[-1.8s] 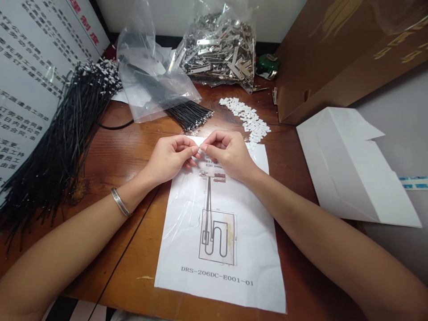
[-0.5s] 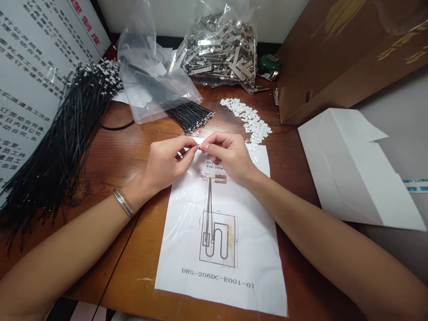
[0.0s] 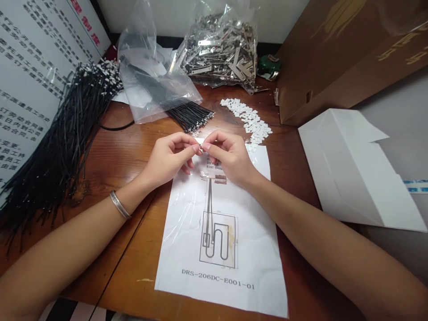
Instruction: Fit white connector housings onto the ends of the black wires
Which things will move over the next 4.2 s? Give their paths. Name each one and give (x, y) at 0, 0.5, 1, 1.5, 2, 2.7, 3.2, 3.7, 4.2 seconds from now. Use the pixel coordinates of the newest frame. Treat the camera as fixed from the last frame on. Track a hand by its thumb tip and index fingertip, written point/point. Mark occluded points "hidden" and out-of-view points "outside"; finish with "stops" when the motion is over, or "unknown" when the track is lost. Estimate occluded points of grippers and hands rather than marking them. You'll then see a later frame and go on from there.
thin black wire: (143, 220) (137, 219) (137, 220) (137, 221) (136, 221) (145, 220) (147, 220) (188, 172) hidden
small white connector housing: (201, 148) (200, 151) (200, 151) (199, 152) (199, 152) (199, 144) (200, 143) (249, 106) hidden
left hand: (204, 149)/(198, 150) (202, 151)/(198, 153) (203, 150)/(198, 152) (201, 152)/(198, 154) (201, 152)/(197, 153) (203, 145)/(197, 147) (201, 146)/(198, 148) (205, 169)/(209, 167) (96, 88)/(87, 78)
right hand: (202, 146)/(206, 151) (202, 148)/(203, 157) (202, 148)/(204, 157) (200, 150)/(203, 159) (199, 149)/(201, 159) (202, 144)/(196, 147) (203, 143)/(198, 147) (249, 107)/(233, 103) (250, 123)/(252, 121)

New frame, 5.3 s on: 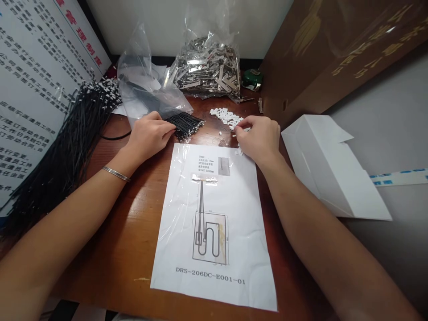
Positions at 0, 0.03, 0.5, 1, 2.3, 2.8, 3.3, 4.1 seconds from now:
thin black wire: hidden hidden (169, 121) hidden hidden (143, 179) (122, 220) (146, 210)
small white connector housing: hidden hidden (237, 122) (235, 124) hidden hidden (180, 141) (184, 146)
right hand: (240, 129)/(236, 130) (240, 128)/(236, 129) (241, 126)/(234, 122) (239, 126)/(234, 126) (194, 144)/(191, 150) unknown

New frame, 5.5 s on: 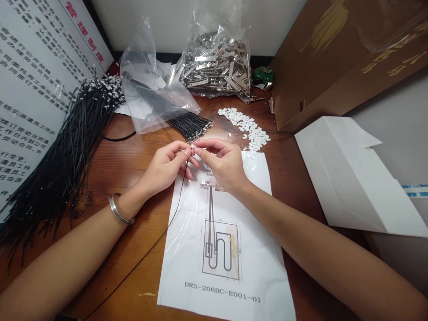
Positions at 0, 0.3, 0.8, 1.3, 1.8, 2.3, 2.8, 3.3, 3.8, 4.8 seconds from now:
thin black wire: (161, 235) (161, 237) (160, 237) (160, 237) (158, 236) (154, 238) (149, 239) (127, 234) (130, 234) (134, 233)
small white connector housing: (193, 148) (193, 148) (193, 147) (192, 147) (192, 149) (192, 150) (192, 151) (192, 153) (192, 152) (193, 158)
right hand: (195, 150)/(192, 147) (194, 149)/(192, 146) (194, 149)/(193, 147) (195, 149)/(193, 147) (193, 151)/(192, 150) (193, 153)/(193, 152) (193, 150)/(194, 153) (193, 151)/(196, 155) (193, 151)/(196, 156) (191, 154)/(198, 161)

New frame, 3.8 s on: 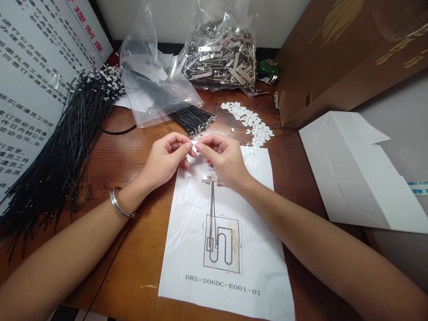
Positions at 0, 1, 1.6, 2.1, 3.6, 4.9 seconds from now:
right hand: (195, 145)/(198, 150) (193, 148)/(200, 155) (194, 149)/(199, 154) (193, 143)/(198, 149) (197, 145)/(198, 156) (195, 151)/(197, 162)

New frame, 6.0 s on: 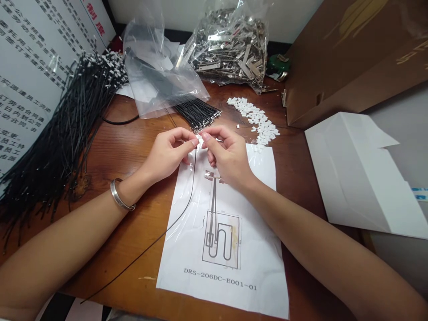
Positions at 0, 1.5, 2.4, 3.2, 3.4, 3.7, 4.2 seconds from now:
thin black wire: (167, 230) (205, 218) (209, 215) stops
left hand: (207, 142)/(197, 146) (198, 142)/(196, 146) (202, 139)/(197, 152) (202, 139)/(198, 150) stops
right hand: (199, 133)/(201, 139) (197, 143)/(199, 143) (204, 143)/(201, 149) (203, 141)/(205, 147) (202, 142)/(206, 149) (204, 142)/(208, 149) (201, 140)/(203, 144)

